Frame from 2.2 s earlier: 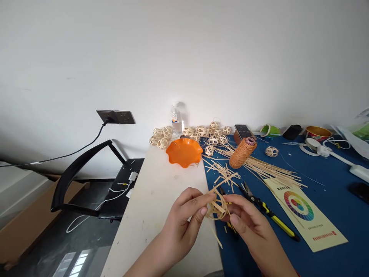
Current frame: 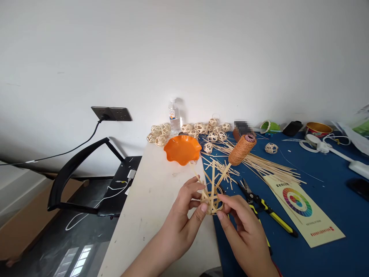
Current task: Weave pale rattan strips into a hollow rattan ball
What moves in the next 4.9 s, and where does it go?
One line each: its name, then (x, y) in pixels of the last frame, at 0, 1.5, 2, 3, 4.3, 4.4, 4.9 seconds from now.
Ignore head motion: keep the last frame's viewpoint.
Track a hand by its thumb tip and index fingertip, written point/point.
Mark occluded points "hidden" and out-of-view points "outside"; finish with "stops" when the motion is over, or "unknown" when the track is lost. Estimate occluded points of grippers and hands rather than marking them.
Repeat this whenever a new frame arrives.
partly woven pale rattan ball with loose strip ends: (212, 199) (200, 188) (201, 200) (213, 222) (216, 199) (214, 194) (203, 189)
left hand: (204, 205)/(208, 188) (191, 187)/(198, 183) (193, 195)/(200, 189) (204, 210)/(214, 212) (203, 194)/(202, 198) (203, 191)/(201, 198) (195, 189)/(201, 186)
right hand: (223, 215)/(218, 199) (207, 226)/(204, 205) (224, 223)/(220, 201) (229, 222)/(219, 212) (239, 210)/(234, 203) (238, 211)/(233, 204) (210, 223)/(204, 203)

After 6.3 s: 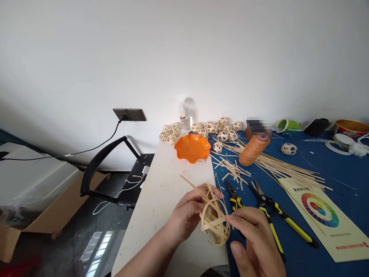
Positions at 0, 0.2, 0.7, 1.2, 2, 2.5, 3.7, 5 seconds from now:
partly woven pale rattan ball with loose strip ends: (216, 225) (219, 226) (227, 219) (230, 220) (230, 213) (234, 214) (229, 209) (229, 206)
left hand: (206, 210)/(219, 205) (212, 213)/(217, 217) (220, 211)/(223, 218) (222, 219)/(226, 212) (222, 228)/(231, 216) (220, 235)/(231, 230) (211, 228)/(224, 226) (213, 208)/(222, 197)
right hand: (239, 239)/(228, 220) (240, 228)/(231, 223) (237, 217)/(232, 209) (243, 217)/(236, 208) (250, 224)/(243, 209) (260, 228)/(254, 205) (246, 222)/(243, 205) (242, 205)/(234, 200)

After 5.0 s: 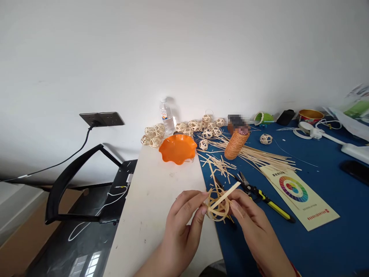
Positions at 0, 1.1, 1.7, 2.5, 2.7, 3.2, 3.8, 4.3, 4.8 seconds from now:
partly woven pale rattan ball with loose strip ends: (218, 205) (214, 204) (211, 205) (213, 208) (214, 207) (217, 206) (222, 207) (222, 209) (225, 213)
left hand: (202, 210)/(210, 197) (203, 198)/(202, 199) (203, 197)/(202, 200) (203, 196)/(201, 199) (202, 194)/(201, 198) (204, 205)/(207, 202) (210, 217)/(215, 209) (211, 224)/(212, 211) (213, 228)/(202, 212)
right hand: (230, 201)/(223, 197) (226, 213)/(223, 203) (223, 218)/(218, 206) (228, 203)/(222, 202) (228, 204)/(222, 203) (229, 206)/(227, 206) (238, 211)/(236, 206) (239, 212)/(238, 205) (240, 215)/(235, 200)

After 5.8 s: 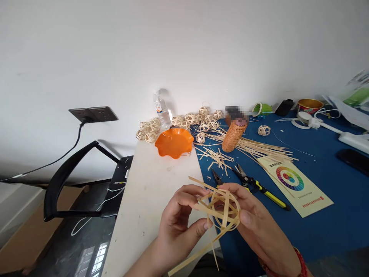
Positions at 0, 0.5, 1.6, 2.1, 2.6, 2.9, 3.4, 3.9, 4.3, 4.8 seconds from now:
partly woven pale rattan ball with loose strip ends: (224, 210) (224, 209) (219, 202) (217, 199) (217, 199) (218, 199) (219, 198) (210, 186) (204, 182) (206, 186)
left hand: (208, 223)/(200, 212) (208, 224)/(209, 212) (209, 209)/(213, 211) (210, 205)/(212, 208) (212, 206)/(214, 211) (210, 206)/(213, 210) (212, 208)/(218, 209) (203, 196)/(205, 197) (202, 198)/(207, 191) (154, 223)/(159, 219)
right hand: (240, 210)/(221, 192) (241, 210)/(221, 193) (225, 194)/(218, 190) (218, 203)/(213, 189) (218, 202)/(214, 186) (217, 204)/(212, 187) (219, 202)/(214, 183) (220, 202)/(220, 195) (209, 197)/(205, 194) (215, 200)/(211, 203)

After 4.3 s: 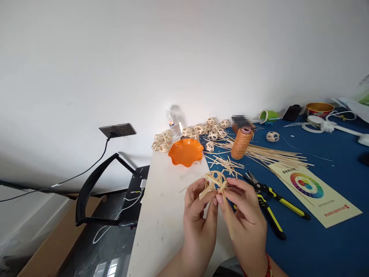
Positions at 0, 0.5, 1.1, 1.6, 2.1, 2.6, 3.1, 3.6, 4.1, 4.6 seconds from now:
partly woven pale rattan ball with loose strip ends: (216, 185) (218, 189) (217, 203) (220, 205) (221, 205) stops
left hand: (215, 200)/(219, 193) (176, 219)/(181, 215) (223, 221)/(220, 187) (225, 213)/(222, 188) (228, 212)/(222, 187) (227, 213)/(223, 186) (225, 215)/(222, 185) (224, 214)/(221, 187) (226, 216)/(222, 186) (231, 218)/(226, 187)
right hand: (222, 199)/(218, 195) (227, 201)/(224, 204) (229, 220)/(225, 223) (233, 227)/(230, 232) (235, 224)/(236, 235) (235, 227)/(237, 239) (237, 229)/(248, 242) (236, 225)/(252, 243) (232, 223)/(246, 241) (232, 212)/(243, 234)

